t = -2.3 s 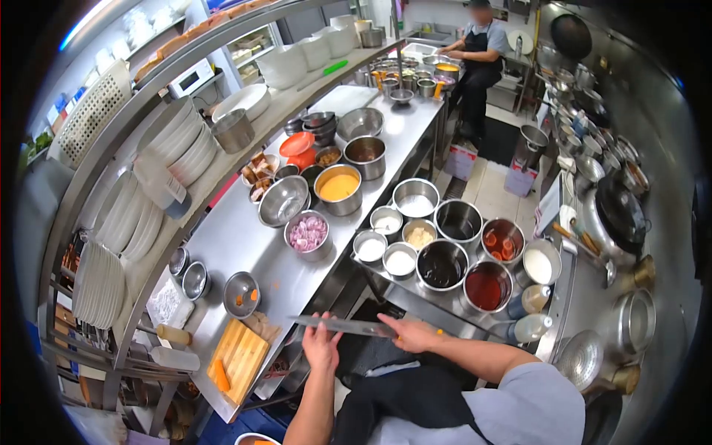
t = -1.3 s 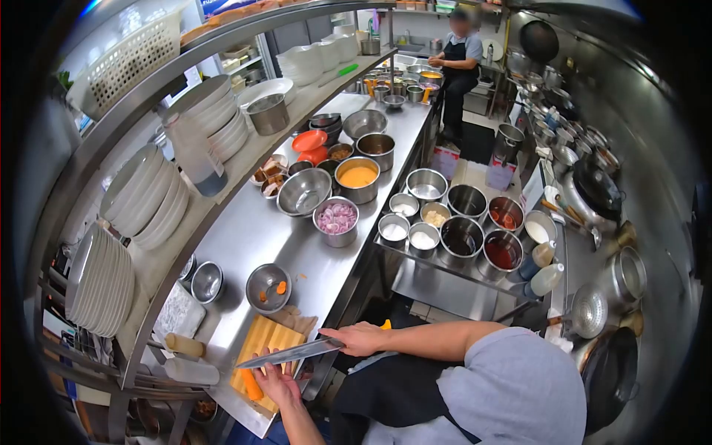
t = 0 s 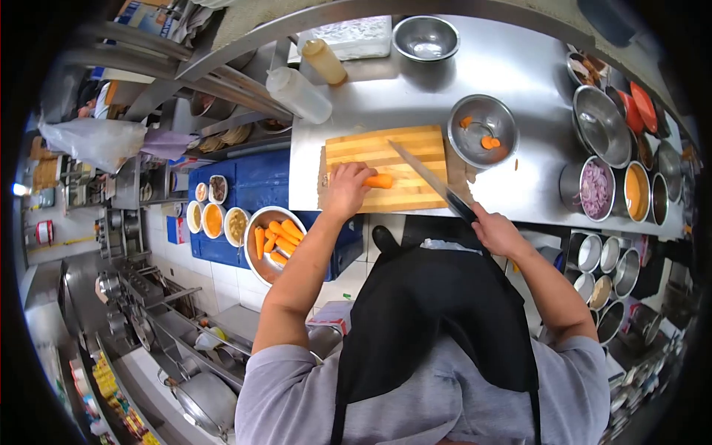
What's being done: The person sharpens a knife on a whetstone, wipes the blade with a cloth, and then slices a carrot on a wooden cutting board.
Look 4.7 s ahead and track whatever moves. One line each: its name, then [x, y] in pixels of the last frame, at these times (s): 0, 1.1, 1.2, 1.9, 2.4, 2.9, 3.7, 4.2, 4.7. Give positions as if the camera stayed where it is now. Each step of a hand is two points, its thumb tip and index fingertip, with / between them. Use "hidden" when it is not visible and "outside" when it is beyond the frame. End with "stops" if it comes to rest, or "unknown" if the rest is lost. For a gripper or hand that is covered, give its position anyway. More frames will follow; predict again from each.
large chef's knife: [437, 184] [408, 189] [404, 187] [408, 192] [406, 192] [402, 187] [402, 191] [399, 190] [391, 184]
left hand: [367, 187]/[371, 172] [385, 187]/[382, 176] [385, 186]/[382, 176] [381, 184]/[379, 177] [379, 183]/[378, 176] [378, 182]/[377, 175] [374, 181]/[373, 174] stops
right hand: [474, 225]/[475, 214] [452, 232]/[450, 223] [449, 228]/[447, 219] [454, 237]/[451, 230] [451, 239]/[450, 230] [447, 233]/[445, 227] [445, 238]/[444, 232] [441, 239]/[441, 232] [432, 229]/[430, 220]

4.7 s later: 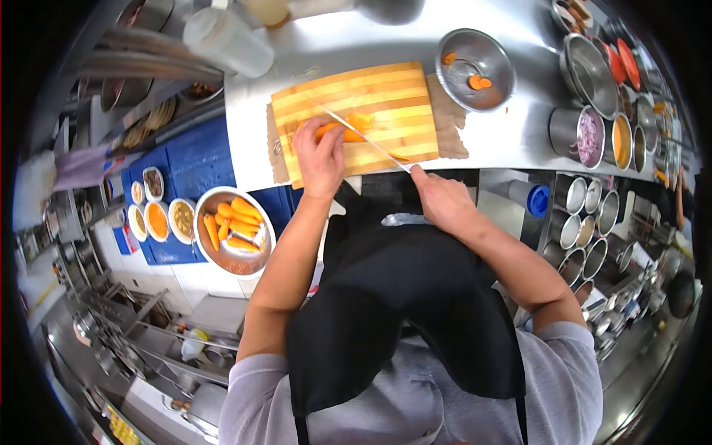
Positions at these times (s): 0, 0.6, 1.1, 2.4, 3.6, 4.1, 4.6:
large chef's knife: [367, 139] [376, 146] [370, 139] [358, 134] [354, 132] [354, 133] [358, 137]
left hand: [340, 138]/[342, 130] [339, 137]/[340, 128] [339, 139]/[340, 130] [336, 138]/[336, 130] [334, 137]/[330, 128] [326, 140]/[325, 125] [323, 142]/[327, 128]
right hand: [427, 190]/[422, 179] [430, 191]/[422, 176] [436, 194]/[431, 183] [420, 183]/[417, 173] [414, 179]/[411, 169] [416, 177]/[410, 165] [431, 193]/[424, 178]

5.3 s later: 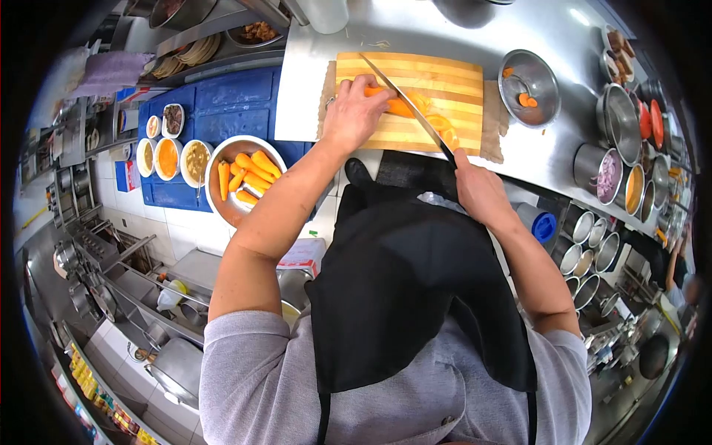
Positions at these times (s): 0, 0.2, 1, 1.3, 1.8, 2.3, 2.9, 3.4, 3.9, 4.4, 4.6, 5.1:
large chef's knife: [417, 113] [423, 119] [410, 110] [418, 120] [417, 117] [413, 113] [413, 115] [402, 106] [396, 106] [408, 113] [396, 105] [405, 113]
left hand: [383, 109]/[393, 97] [384, 109]/[391, 97] [383, 108]/[390, 96] [383, 107]/[389, 95] [379, 103]/[388, 95] [381, 102]/[387, 93] [379, 101]/[384, 92] [379, 102]/[384, 93] [378, 104]/[383, 93] [376, 101]/[380, 91] stops
right hand: [461, 175]/[463, 165] [466, 181]/[468, 171] [457, 171]/[455, 158] [463, 180]/[461, 168] [467, 181]/[464, 169] [456, 174]/[458, 161] [458, 180]/[459, 166] [449, 165]/[447, 153] [438, 161]/[439, 151] [453, 180]/[455, 168] [439, 163]/[437, 151] [450, 179]/[452, 168]

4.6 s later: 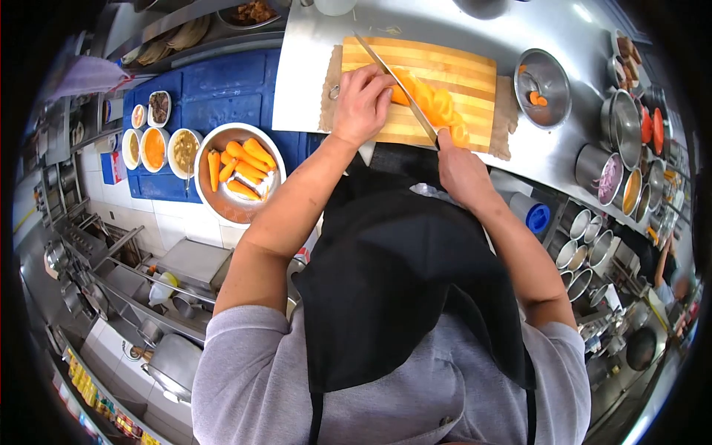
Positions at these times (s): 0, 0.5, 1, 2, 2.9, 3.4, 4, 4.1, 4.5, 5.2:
large chef's knife: [407, 97] [419, 107] [414, 98] [415, 105] [406, 99] [410, 102] [404, 97] [410, 103] [397, 95] [391, 94]
left hand: [388, 92]/[393, 82] [387, 93]/[391, 81] [386, 93]/[390, 78] [382, 91]/[384, 82] [380, 90]/[382, 80] stops
right hand: [450, 160]/[448, 148] [463, 179]/[465, 168] [461, 173]/[464, 162] [468, 181]/[466, 164] [447, 168]/[451, 158] [457, 175]/[461, 161] [447, 166]/[449, 154] [455, 175]/[456, 162] [437, 155]/[436, 144] [433, 157]/[432, 144]

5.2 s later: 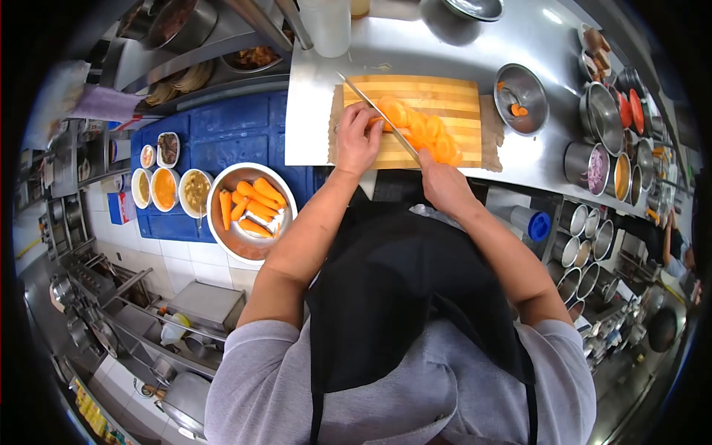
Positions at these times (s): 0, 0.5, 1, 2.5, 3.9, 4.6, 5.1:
right hand: [432, 177]/[430, 165] [444, 174]/[443, 162] [447, 185]/[446, 172] [426, 175]/[427, 162] [437, 175]/[439, 164] [427, 177]/[427, 166] [423, 173]/[425, 160]

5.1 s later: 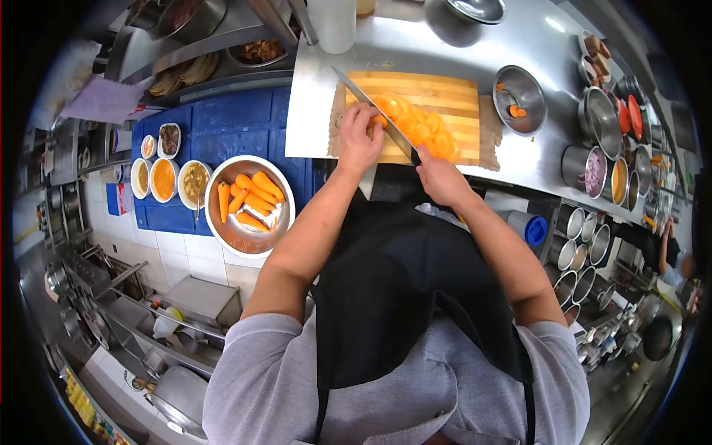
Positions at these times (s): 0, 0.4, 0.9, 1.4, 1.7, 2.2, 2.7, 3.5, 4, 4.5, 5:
large chef's knife: [384, 121] [394, 117] [417, 133] [491, 174] [490, 152] [491, 149] [487, 147] [493, 142] [485, 131] [481, 123] [483, 120]
peeled carrot: [379, 120] [374, 129] [406, 125] [387, 123] [379, 116] [376, 120] [377, 119] [442, 105] [450, 99] [457, 106] [463, 109]
left hand: [377, 126]/[378, 114] [374, 140]/[369, 123] [394, 139]/[402, 120] [388, 133]/[391, 107] [382, 126]/[376, 102] [369, 112]/[362, 99] [384, 125]/[376, 108] [441, 106]/[447, 99] [454, 105]/[453, 95] [456, 103]/[457, 99] [464, 109]/[466, 102]
right hand: [421, 168]/[424, 155] [439, 168]/[437, 152] [461, 181]/[455, 156] [532, 230]/[530, 201] [519, 220]/[522, 191] [508, 212]/[512, 182] [505, 209]/[507, 183] [503, 192]/[504, 179] [501, 178]/[504, 172] [500, 177]/[501, 171] [509, 182]/[506, 169]

